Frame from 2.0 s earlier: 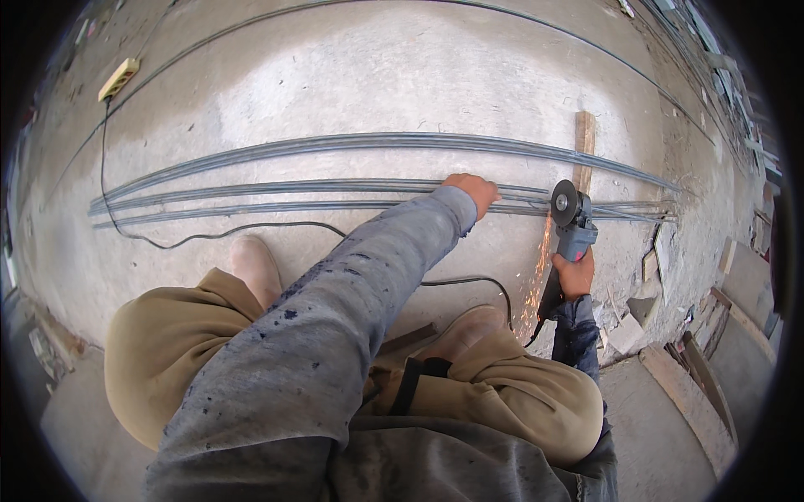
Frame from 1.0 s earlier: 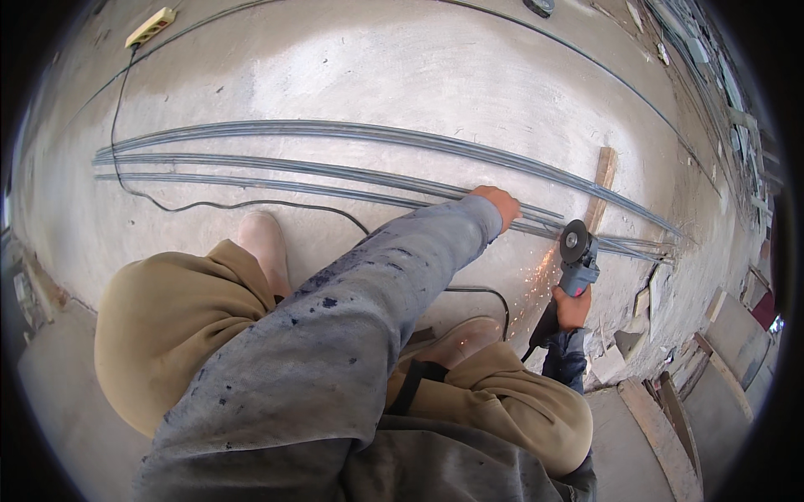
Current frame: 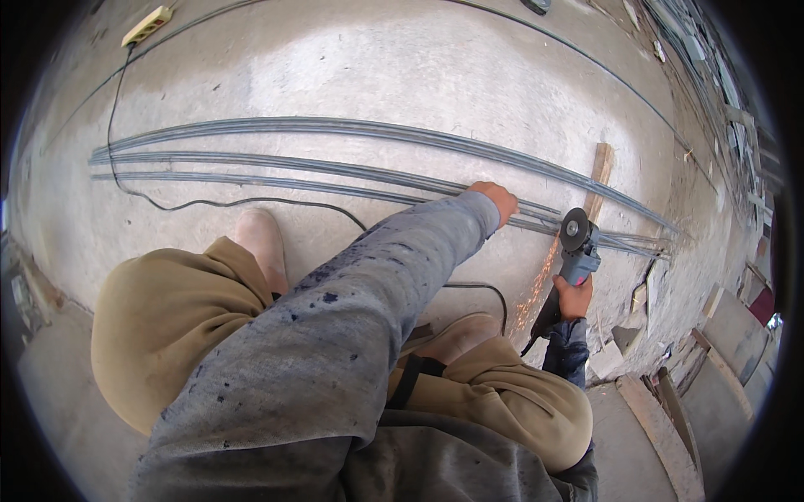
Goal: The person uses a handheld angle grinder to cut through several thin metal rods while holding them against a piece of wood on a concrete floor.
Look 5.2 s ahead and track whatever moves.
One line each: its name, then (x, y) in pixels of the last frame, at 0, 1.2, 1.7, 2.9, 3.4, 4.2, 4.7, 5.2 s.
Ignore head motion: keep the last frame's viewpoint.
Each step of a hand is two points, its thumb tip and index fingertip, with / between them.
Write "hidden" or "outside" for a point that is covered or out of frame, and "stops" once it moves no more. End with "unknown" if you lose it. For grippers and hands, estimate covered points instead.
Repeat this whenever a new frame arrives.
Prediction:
left hand: (513, 210)/(507, 206) (505, 205)/(494, 201) (505, 202)/(491, 199) (506, 208)/(502, 205) stops

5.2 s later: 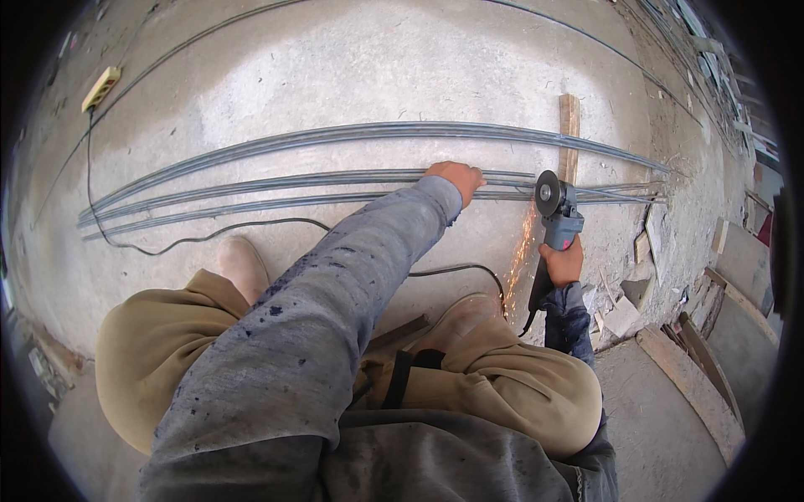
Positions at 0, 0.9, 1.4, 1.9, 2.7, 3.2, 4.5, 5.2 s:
corded angle grinder: (560, 228) (561, 223) (561, 227) (559, 228) (559, 229) (585, 247) (595, 295) (608, 274)
bunch of short metal rod offcuts: (611, 195) (611, 195) (611, 195) (611, 195) (611, 195) (611, 195) (642, 211) (634, 227)
left hand: (475, 183)/(472, 182) (474, 184)/(473, 181) (477, 183)/(471, 181) (474, 183)/(471, 180) (478, 183)/(467, 184) (475, 198)/(474, 187) (564, 232)/(562, 229) (495, 144)/(502, 132)
right hand: (545, 243)/(561, 229) (546, 238)/(563, 222) (544, 243)/(561, 228) (544, 242)/(559, 226) (544, 244)/(561, 228) (578, 244)/(585, 238) (599, 291)/(595, 286) (607, 271)/(607, 266)

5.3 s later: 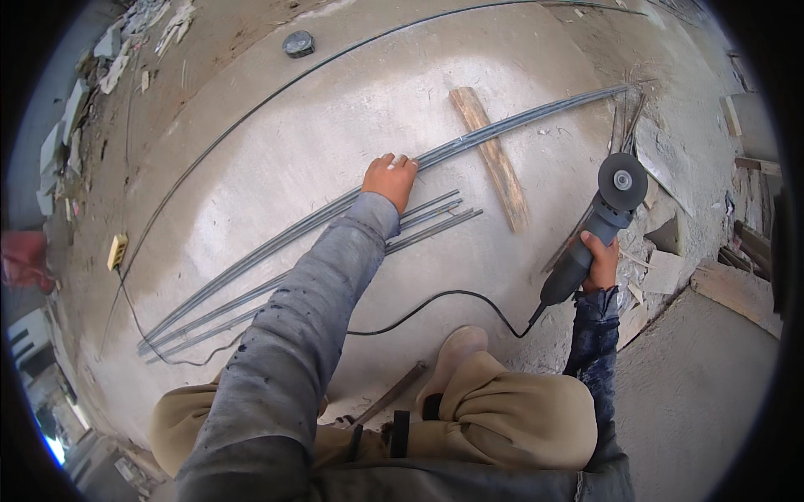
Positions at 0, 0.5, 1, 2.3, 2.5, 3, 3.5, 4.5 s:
corded angle grinder: (594, 232) (550, 236) (539, 232) (534, 226) (532, 223) (536, 230) (534, 225) (537, 222)
long thin metal rod: (339, 207) (354, 244) (352, 250) (350, 252) stops
left hand: (407, 178)/(411, 167) (433, 217)/(435, 210) (435, 221)/(432, 220) (440, 219)/(439, 220) (439, 219)/(438, 221) (441, 218)/(438, 221) (439, 218)/(438, 221) (435, 223)/(441, 219)
right hand: (584, 234)/(590, 224) (534, 256)/(548, 232) (526, 251)/(537, 227) (522, 246)/(535, 223) (520, 243)/(534, 221) (521, 252)/(538, 230) (521, 247)/(534, 223) (525, 245)/(538, 223)

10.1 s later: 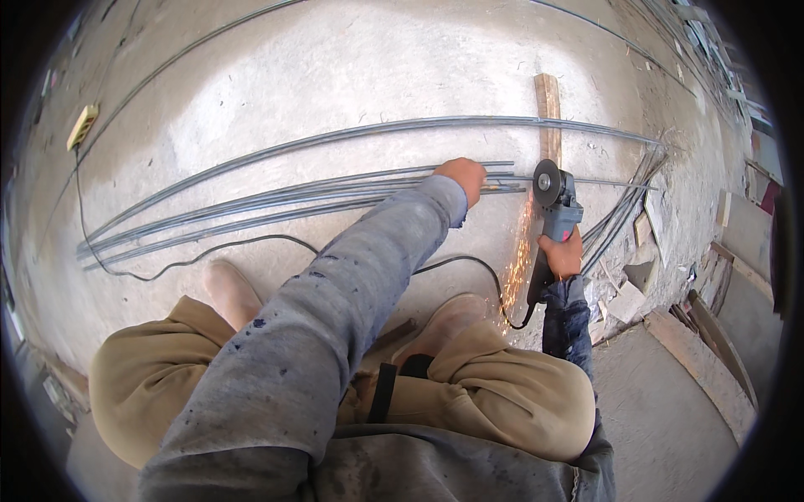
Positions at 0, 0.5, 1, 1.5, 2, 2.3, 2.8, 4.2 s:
corded angle grinder: (559, 220) (556, 219) (552, 222) (551, 225) (551, 240) (574, 240) (587, 261) (572, 240)
left hand: (473, 182)/(472, 183) (475, 182)/(471, 183) (472, 182)/(469, 183) (473, 180)/(468, 181) (470, 183)/(464, 183) (490, 173)/(490, 167) (540, 189)/(536, 184) (469, 157)/(470, 150)
right hand: (542, 235)/(555, 220) (539, 235)/(553, 220) (538, 237)/(551, 220) (536, 238)/(552, 225) (540, 244)/(547, 234) (565, 239)/(564, 233) (585, 259)/(578, 253) (562, 242)/(566, 236)

